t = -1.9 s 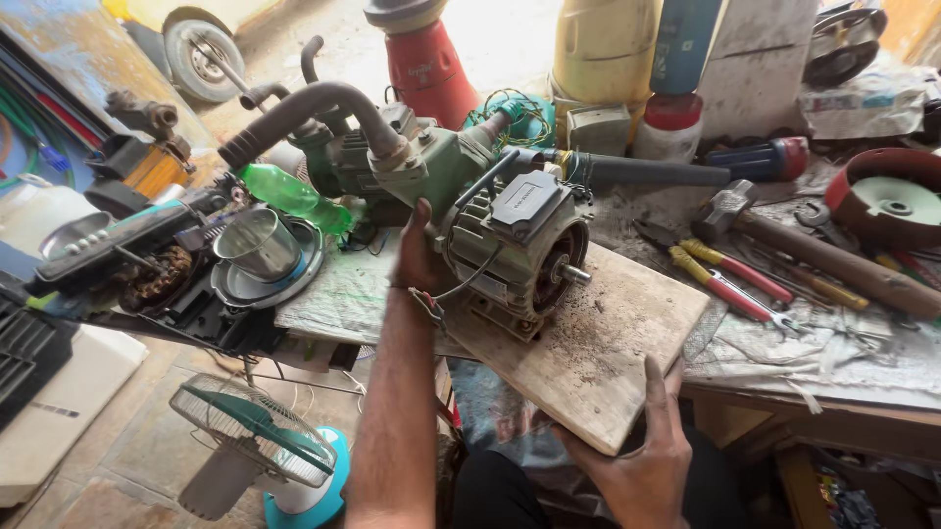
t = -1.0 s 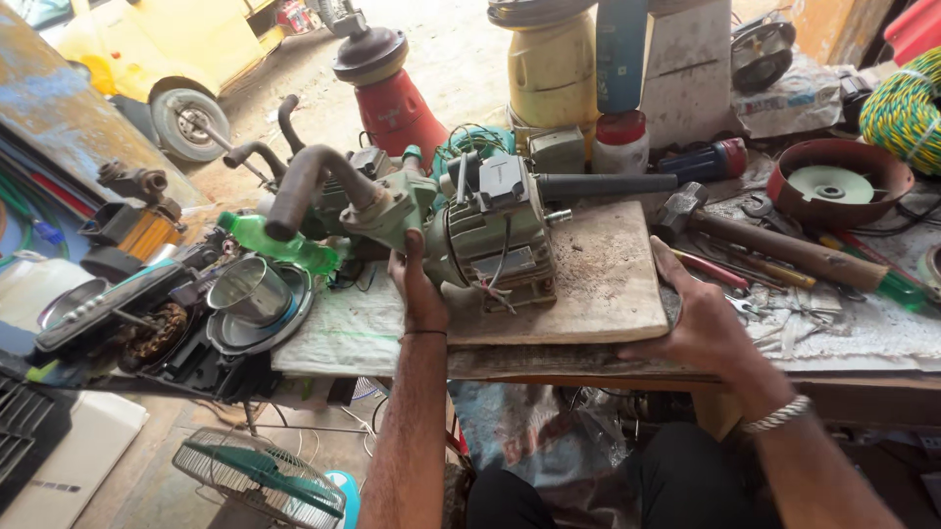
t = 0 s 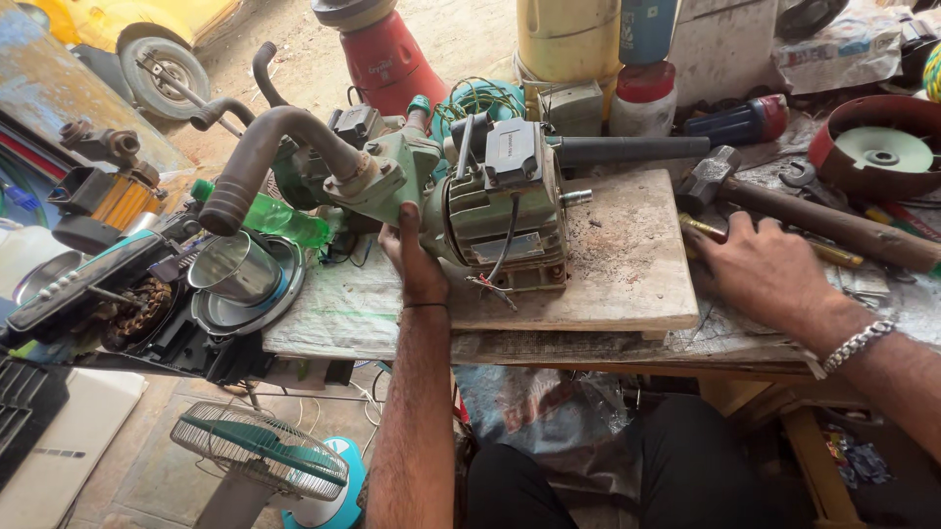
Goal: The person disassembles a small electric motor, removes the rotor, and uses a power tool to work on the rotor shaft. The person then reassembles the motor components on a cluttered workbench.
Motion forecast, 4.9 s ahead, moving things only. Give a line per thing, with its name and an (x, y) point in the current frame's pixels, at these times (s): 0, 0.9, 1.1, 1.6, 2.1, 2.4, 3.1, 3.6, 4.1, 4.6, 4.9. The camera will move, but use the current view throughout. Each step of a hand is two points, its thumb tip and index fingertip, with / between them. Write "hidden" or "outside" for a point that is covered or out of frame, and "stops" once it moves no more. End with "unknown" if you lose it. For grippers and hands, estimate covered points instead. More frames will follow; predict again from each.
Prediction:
green pump head with pipes and rotor: (388, 178) (403, 169) (411, 169) (396, 215) (364, 229) (352, 226) (338, 274) (350, 271) (335, 275) (342, 280) (335, 285)
green finned motor housing: (503, 209) (503, 209) (536, 198) (558, 198) stops
wooden board: (585, 262) (596, 257) (606, 251) (605, 273) (587, 287) (590, 284) (585, 284) (591, 292) (587, 293) (590, 292) (520, 337)
pliers with red and yellow handles: (703, 247) (790, 259) (790, 259) (790, 259) (790, 259) (790, 259) (790, 259) hidden hidden hidden hidden
left hand: (406, 206)/(411, 197) (432, 193)/(427, 183) (453, 188)/(445, 181) (426, 218)/(414, 210) (390, 237)/(387, 230) (373, 237)/(369, 231) (337, 282)/(349, 270) (352, 278)/(366, 273) (332, 284)/(357, 272) (335, 287)/(349, 282) (323, 292)/(337, 282)
right hand: (707, 270)/(696, 232) (662, 321)/(661, 245) (694, 297)/(674, 223) (726, 291)/(702, 218) (728, 300)/(704, 217) (731, 298)/(706, 219) (720, 307)/(709, 217) (702, 314)/(722, 218) (693, 309)/(719, 218) (715, 309)/(720, 218) (649, 325)/(684, 236)

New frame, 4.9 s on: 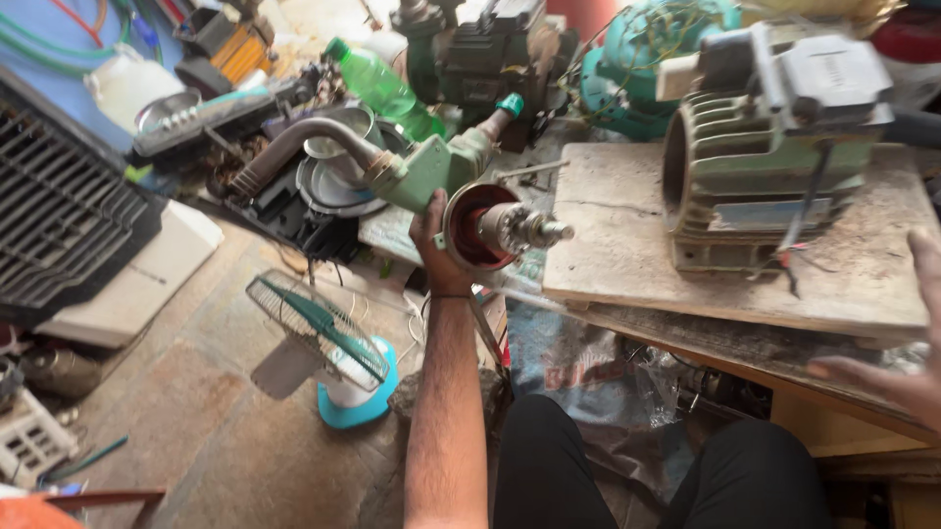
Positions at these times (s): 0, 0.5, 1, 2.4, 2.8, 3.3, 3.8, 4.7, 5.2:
right hand: (786, 330)/(883, 244) (520, 249)/(503, 216) (529, 249)/(528, 238) (518, 271)/(540, 216) (519, 247)/(569, 240) (518, 252)/(570, 232) (555, 243)/(548, 205) (538, 245)/(562, 216) (526, 242)/(553, 219)

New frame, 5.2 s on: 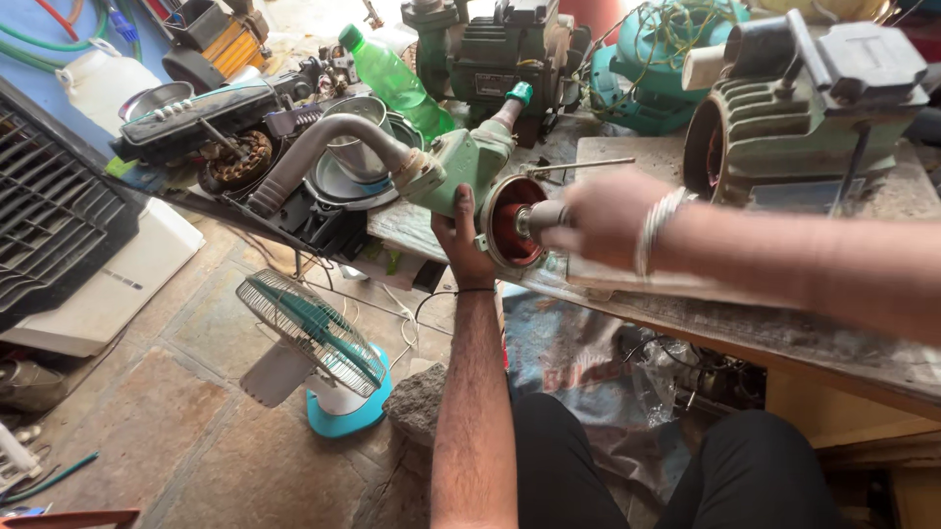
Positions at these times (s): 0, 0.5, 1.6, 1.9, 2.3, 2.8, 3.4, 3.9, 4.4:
right hand: (556, 233)/(580, 211) (556, 234)/(573, 210) (549, 219)/(600, 222) (561, 233)/(564, 208) (566, 242)/(546, 206) (559, 229)/(546, 197) (552, 245)/(580, 201) (536, 231)/(589, 235) (560, 219)/(549, 194)

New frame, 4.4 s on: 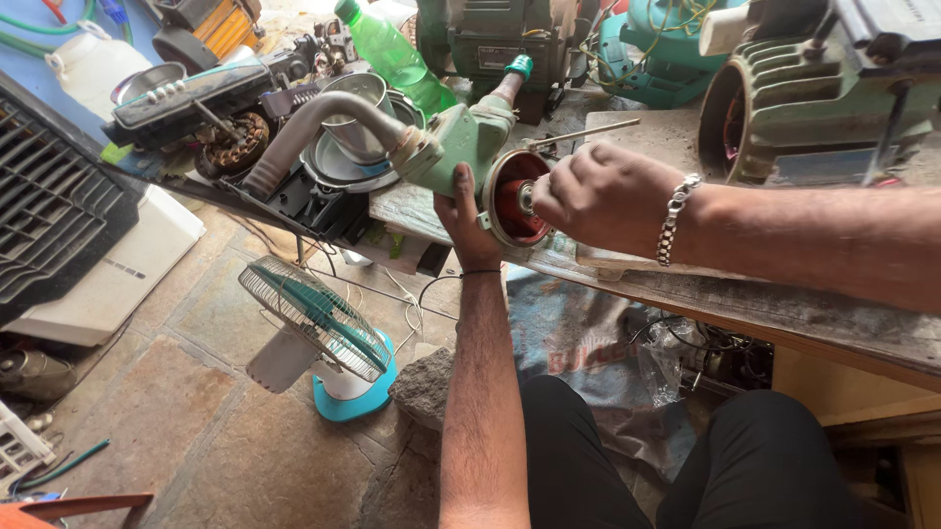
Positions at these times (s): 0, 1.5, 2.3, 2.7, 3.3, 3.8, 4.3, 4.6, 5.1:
right hand: (568, 197)/(557, 171) (546, 212)/(571, 202) (580, 212)/(581, 180) (539, 209)/(604, 207) (547, 210)/(607, 184) (546, 222)/(601, 189) (557, 229)/(585, 194) (555, 203)/(557, 184) (557, 208)/(555, 175)

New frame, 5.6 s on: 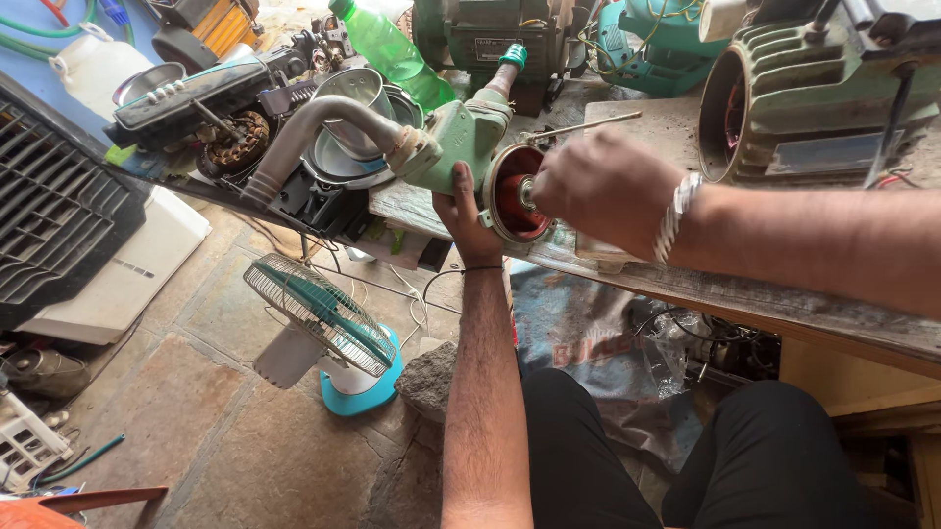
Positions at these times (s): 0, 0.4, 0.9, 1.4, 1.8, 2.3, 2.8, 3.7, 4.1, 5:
green pump head with pipes and rotor: (466, 151) (466, 152) (459, 168) (461, 178) (501, 124) (506, 134) (552, 179) (540, 93) (555, 66) (584, 44)
left hand: (454, 168)/(463, 155) (456, 171)/(462, 156) (424, 171)/(432, 150) (420, 181)/(470, 124) (477, 120)/(549, 57) (468, 125)/(516, 71) (498, 178)/(553, 124) (520, 135)/(574, 87) (532, 94)/(595, 57) outside
right hand: (567, 201)/(563, 176) (551, 219)/(607, 199) (553, 189)/(561, 172) (526, 252)/(505, 114) (531, 237)/(522, 110) (590, 223)/(511, 184) (673, 213)/(617, 242) (734, 196)/(608, 181) (644, 184)/(612, 169) (626, 157)/(632, 140)

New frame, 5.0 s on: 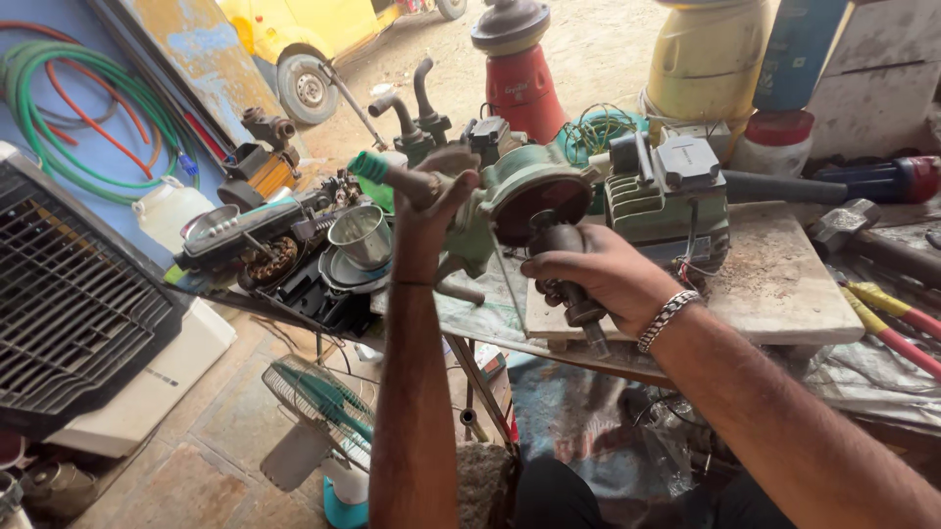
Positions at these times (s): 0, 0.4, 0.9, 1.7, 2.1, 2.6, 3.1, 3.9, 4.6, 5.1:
green pump head with pipes and rotor: (497, 198) (468, 176) (444, 176) (424, 175) (420, 175) (425, 171) (425, 174) (433, 172) stops
left hand: (471, 175)/(460, 153) (437, 158)/(423, 159) (406, 166)/(390, 162) (385, 173)/(371, 172) (380, 178)/(364, 180) (391, 159)/(388, 161) (386, 161)/(381, 167) (396, 160)/(388, 160) stops
right hand: (529, 268)/(541, 255) (538, 185)/(548, 157) (501, 209)/(527, 188) (486, 168)/(532, 162) (480, 198)/(503, 138) (494, 182)/(519, 126) (492, 171)/(517, 128) (502, 180)/(530, 140) (494, 148)/(519, 116) (507, 153)/(526, 109)

